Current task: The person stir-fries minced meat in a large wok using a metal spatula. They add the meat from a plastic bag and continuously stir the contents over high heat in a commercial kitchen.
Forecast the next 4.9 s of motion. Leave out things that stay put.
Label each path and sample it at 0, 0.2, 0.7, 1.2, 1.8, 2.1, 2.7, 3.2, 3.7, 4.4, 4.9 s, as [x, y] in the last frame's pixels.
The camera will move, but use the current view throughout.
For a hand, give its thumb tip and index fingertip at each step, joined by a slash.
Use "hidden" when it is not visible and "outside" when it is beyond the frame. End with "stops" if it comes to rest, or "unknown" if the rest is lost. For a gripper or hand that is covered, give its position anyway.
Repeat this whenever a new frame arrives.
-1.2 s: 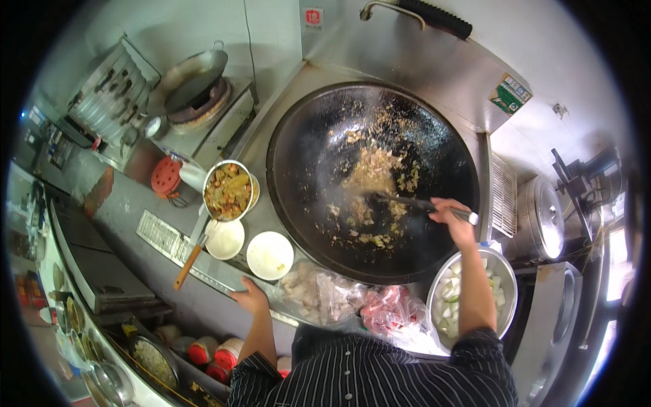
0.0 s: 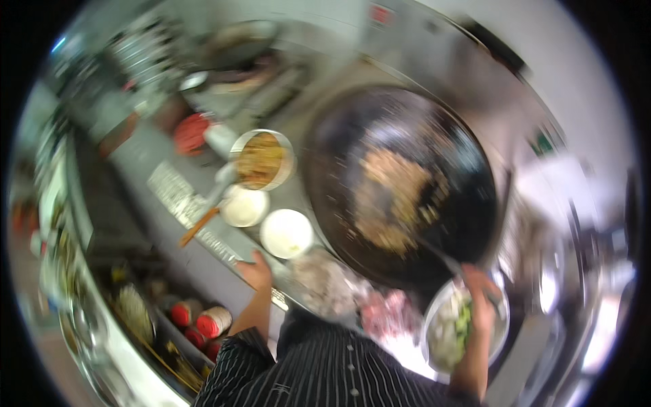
long metal spatula: [448, 263] [439, 253] [423, 235] [413, 203] [426, 204] [451, 243] [443, 268] [414, 230] [429, 194] [412, 211] [430, 200]
left hand: [257, 250]/[239, 258] [268, 251]/[251, 257] [272, 253]/[253, 259] [258, 250]/[239, 256] [255, 250]/[236, 258] [255, 252]/[236, 260] [255, 251]/[236, 257] [254, 251]/[234, 258] [256, 249]/[236, 258] [257, 251]/[239, 258] [258, 249]/[241, 258]
right hand: [464, 277]/[459, 272] [468, 252]/[461, 250] [465, 248]/[459, 242] [432, 220]/[432, 217] [434, 218]/[432, 214] [463, 259]/[462, 254] [459, 288]/[458, 284] [431, 251]/[429, 249] [432, 210]/[432, 207] [423, 231]/[422, 228] [428, 214]/[429, 210]

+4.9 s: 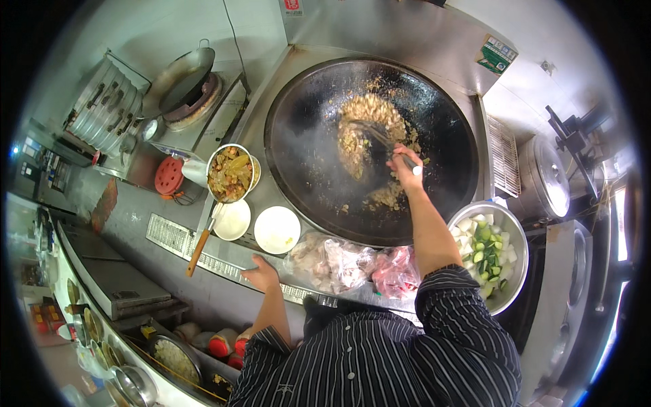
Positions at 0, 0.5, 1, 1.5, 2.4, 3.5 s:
long metal spatula: [389, 143] [406, 153] hidden hidden hidden hidden
yellow-green bowl with brown food pieces: hidden hidden [69, 285] [69, 285] [73, 283] [88, 228]
small white bowl: hidden hidden [52, 241] [52, 241] [52, 241] [69, 185]
left hand: [255, 255]/[244, 271] [266, 275]/[260, 273] [231, 333]/[232, 336] [149, 250]/[151, 248] [84, 286]/[85, 285] [99, 219]/[105, 222]
right hand: [393, 156]/[392, 153] [420, 157]/[419, 156] [345, 189]/[357, 179] [171, 212]/[179, 210] [95, 210]/[97, 208] [67, 182]/[71, 186]

